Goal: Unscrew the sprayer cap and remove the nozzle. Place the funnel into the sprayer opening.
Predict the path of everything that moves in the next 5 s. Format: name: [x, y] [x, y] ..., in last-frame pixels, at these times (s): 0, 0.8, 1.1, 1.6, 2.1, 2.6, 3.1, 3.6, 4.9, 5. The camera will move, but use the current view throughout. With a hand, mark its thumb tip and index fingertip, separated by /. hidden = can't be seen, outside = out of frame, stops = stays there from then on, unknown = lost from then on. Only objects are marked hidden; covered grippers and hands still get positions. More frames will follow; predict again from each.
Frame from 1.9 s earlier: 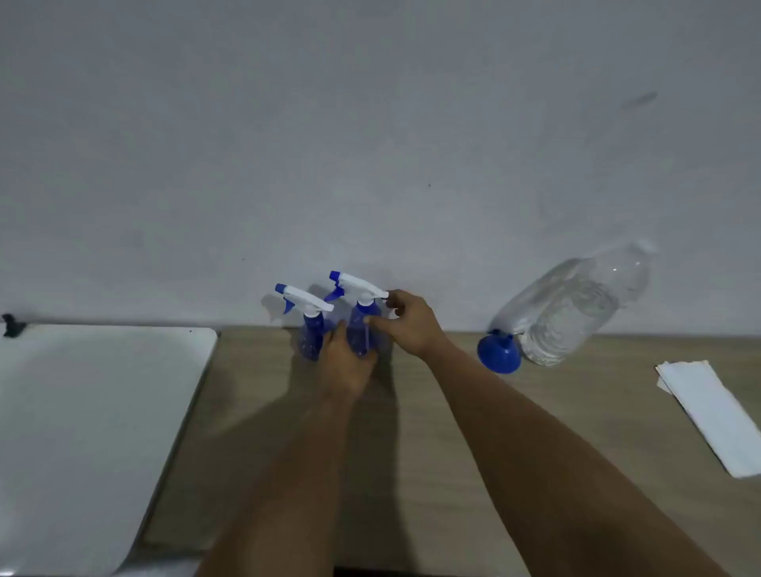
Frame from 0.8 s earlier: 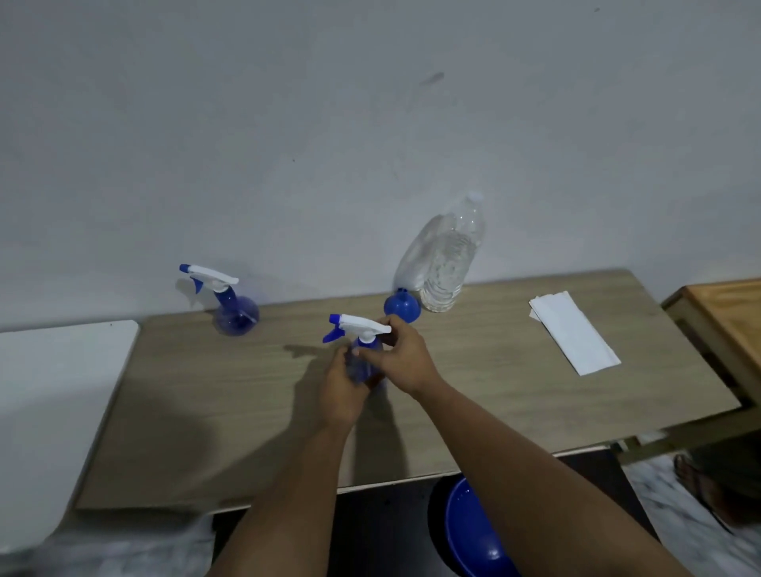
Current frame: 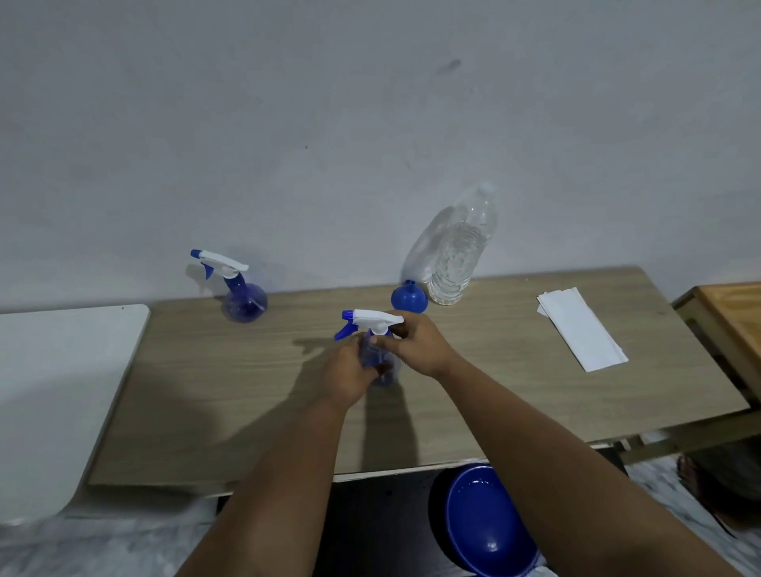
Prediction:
translucent blue spray bottle body: [378, 358] [380, 365] [380, 365] [385, 365] [386, 365] [385, 358] [380, 340] [378, 339] [385, 373] [385, 374]
white and blue trigger nozzle: [371, 320] [381, 331] [384, 330] [397, 313] [449, 236] [447, 357] stops
blue plastic funnel: [409, 297] [409, 297] [409, 297] [409, 297] [409, 297] [409, 297] [408, 298] [408, 325] [388, 299] [384, 301]
left hand: [385, 368]/[377, 349] [386, 367]/[381, 353] [379, 364]/[382, 355] [397, 376]/[386, 355] [396, 380]/[382, 357] [392, 374]/[380, 349] [391, 359]/[374, 337] [391, 359]/[373, 330] [396, 392]/[383, 365] [395, 392]/[383, 363]
right hand: [377, 343]/[376, 328] [381, 351]/[384, 337] [383, 351]/[381, 329] [390, 331]/[385, 322] [447, 254]/[453, 270] [460, 365]/[468, 361] [424, 311]/[427, 303] [407, 320]/[417, 299] [381, 312]/[404, 264] [378, 321]/[402, 274]

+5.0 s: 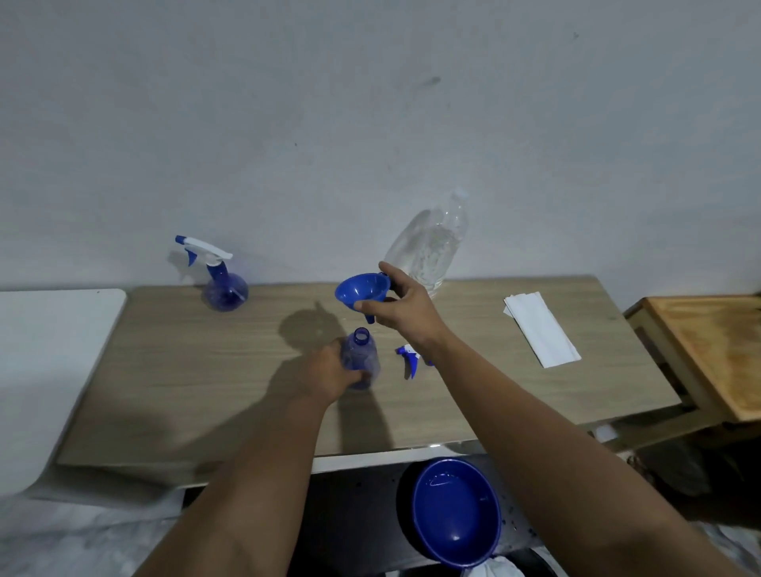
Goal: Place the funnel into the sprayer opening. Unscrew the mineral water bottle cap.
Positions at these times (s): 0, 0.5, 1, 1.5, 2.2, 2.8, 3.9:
blue plastic funnel: [363, 292] [362, 305] [363, 320] stops
clear mineral water bottle: [439, 245] [439, 245] [439, 245] [439, 245] [448, 226] [480, 279] [486, 322]
small white bottle cap: [459, 195] [459, 195] [459, 195] [459, 195] [464, 190] [505, 220] [526, 266]
left hand: [369, 377]/[359, 351] [368, 375]/[355, 356] [371, 368]/[359, 352] [368, 401]/[341, 395] [472, 250]/[429, 221] [502, 270]/[469, 236] [515, 316]/[494, 273]
right hand: [356, 308]/[381, 267] [358, 334]/[382, 286] [358, 350]/[375, 303] [392, 318]/[415, 283] [454, 195]/[468, 179] [487, 225]/[492, 222] [499, 270]/[511, 262]

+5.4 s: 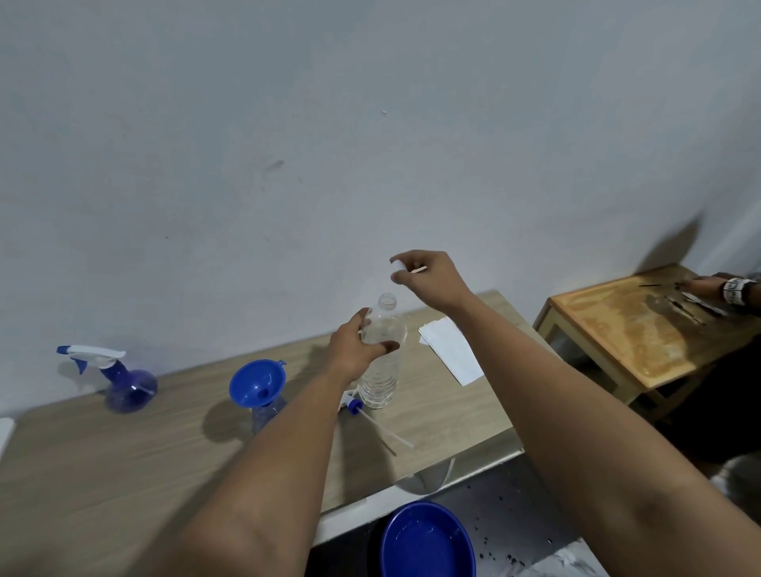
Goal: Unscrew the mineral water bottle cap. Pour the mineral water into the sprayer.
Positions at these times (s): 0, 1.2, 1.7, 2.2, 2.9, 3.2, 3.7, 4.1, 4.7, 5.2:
clear mineral water bottle: [382, 353] [381, 350] [375, 360] [373, 352] [344, 334] [316, 362] [326, 421] [341, 442] [346, 446] [351, 446]
small white bottle cap: [398, 268] [412, 406] [409, 412] stops
left hand: [399, 345]/[369, 309] [403, 349]/[364, 307] [316, 330]/[286, 291] [276, 417]/[230, 360] [274, 409]/[245, 367] [271, 409]/[246, 369] [271, 410]/[247, 374] [271, 414]/[245, 372] [270, 411]/[246, 379] [271, 413]/[248, 382]
right hand: [395, 277]/[391, 265] [412, 390]/[415, 374] [356, 348]/[395, 308] [354, 355]/[385, 334] [337, 314]/[365, 304] [310, 337]/[336, 317] [308, 397]/[315, 371] [308, 416]/[309, 390] [300, 420]/[304, 393] [306, 420]/[308, 403]

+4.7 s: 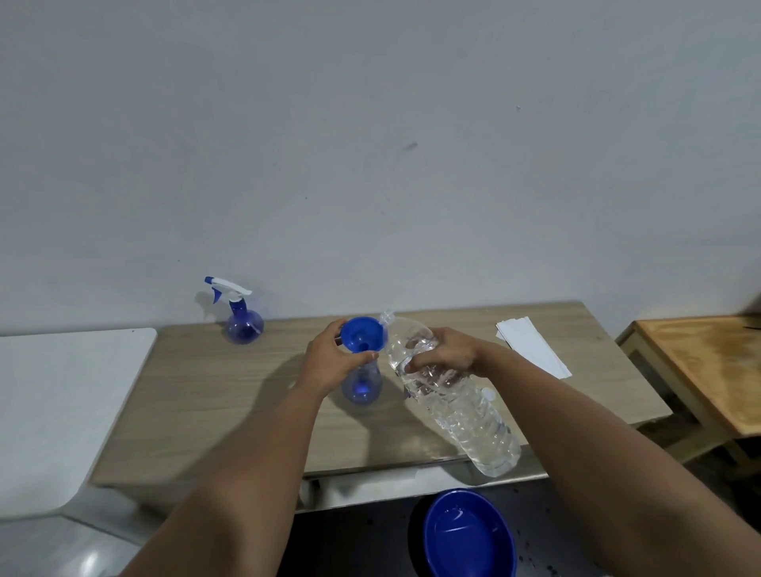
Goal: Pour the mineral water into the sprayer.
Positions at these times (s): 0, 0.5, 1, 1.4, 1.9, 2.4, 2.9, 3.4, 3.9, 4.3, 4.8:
clear mineral water bottle: [453, 396] [459, 396] [460, 394] [462, 394] [462, 392] [461, 392] [461, 393] [461, 392] [458, 385] [450, 339] [450, 281]
right hand: [406, 369]/[406, 350] [409, 372]/[410, 358] [409, 372]/[412, 356] [411, 373]/[416, 360] [412, 372]/[417, 361] [410, 374]/[417, 363] [411, 376]/[417, 364] [410, 376]/[415, 361] [409, 363]/[411, 341] [430, 314]/[440, 291] [435, 263]/[460, 245]

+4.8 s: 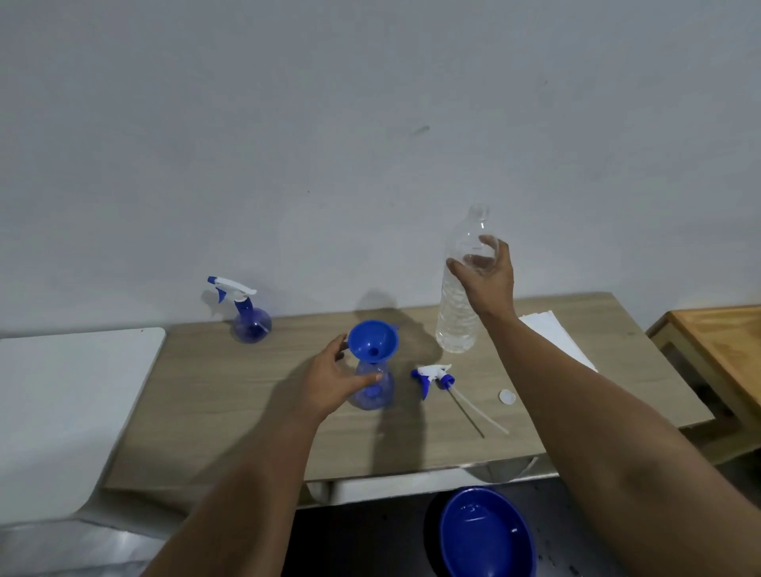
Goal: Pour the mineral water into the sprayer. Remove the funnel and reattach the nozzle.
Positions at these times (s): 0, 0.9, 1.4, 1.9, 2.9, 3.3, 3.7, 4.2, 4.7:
translucent blue spray bottle body: [371, 385] [371, 383] [372, 382] [372, 383] [373, 374] [374, 369] [374, 366] [376, 376] [376, 382]
white and blue trigger nozzle: [432, 375] [432, 375] [432, 375] [432, 375] [432, 375] [432, 375] [432, 375] [429, 375] [415, 380]
blue plastic funnel: [372, 340] [372, 340] [372, 340] [372, 340] [389, 304] [388, 323] stops
clear mineral water bottle: [466, 282] [451, 296] [452, 301] [453, 294] stops
left hand: [382, 377]/[357, 336] [374, 392]/[367, 372] [375, 394]/[373, 370] [376, 391]/[373, 373] [378, 389]/[370, 357] [378, 380]/[368, 352] [377, 378]/[369, 351] [377, 394]/[374, 363] [380, 400]/[377, 365]
right hand: [449, 262]/[477, 241] [431, 292]/[469, 267] [439, 333]/[470, 306] [359, 314]/[372, 293] [378, 309]/[398, 296] [376, 341]/[398, 321] [380, 340]/[397, 322] [435, 372]/[445, 367] [425, 378]/[434, 375]

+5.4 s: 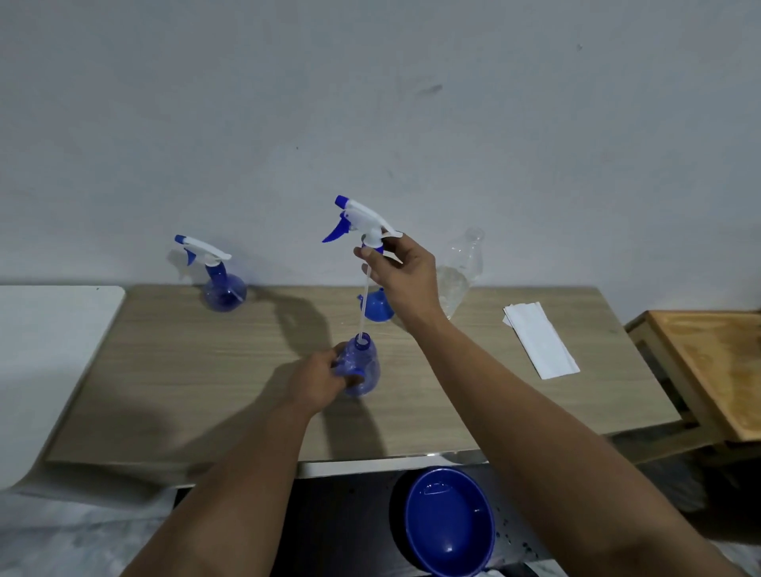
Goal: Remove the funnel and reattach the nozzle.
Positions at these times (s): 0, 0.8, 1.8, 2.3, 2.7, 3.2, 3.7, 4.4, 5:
white and blue trigger nozzle: [364, 220] [358, 320] [360, 327] [355, 320] [352, 318] [352, 315] [351, 317] [364, 315] [361, 317]
left hand: [362, 380]/[357, 347] [358, 386]/[361, 359] [356, 383]/[354, 364] stops
right hand: [363, 255]/[368, 243] [358, 350]/[359, 340] [363, 352]/[355, 340] [355, 350]/[357, 344] [353, 345]/[355, 338] [354, 342]/[353, 332] [356, 348]/[364, 338] stops

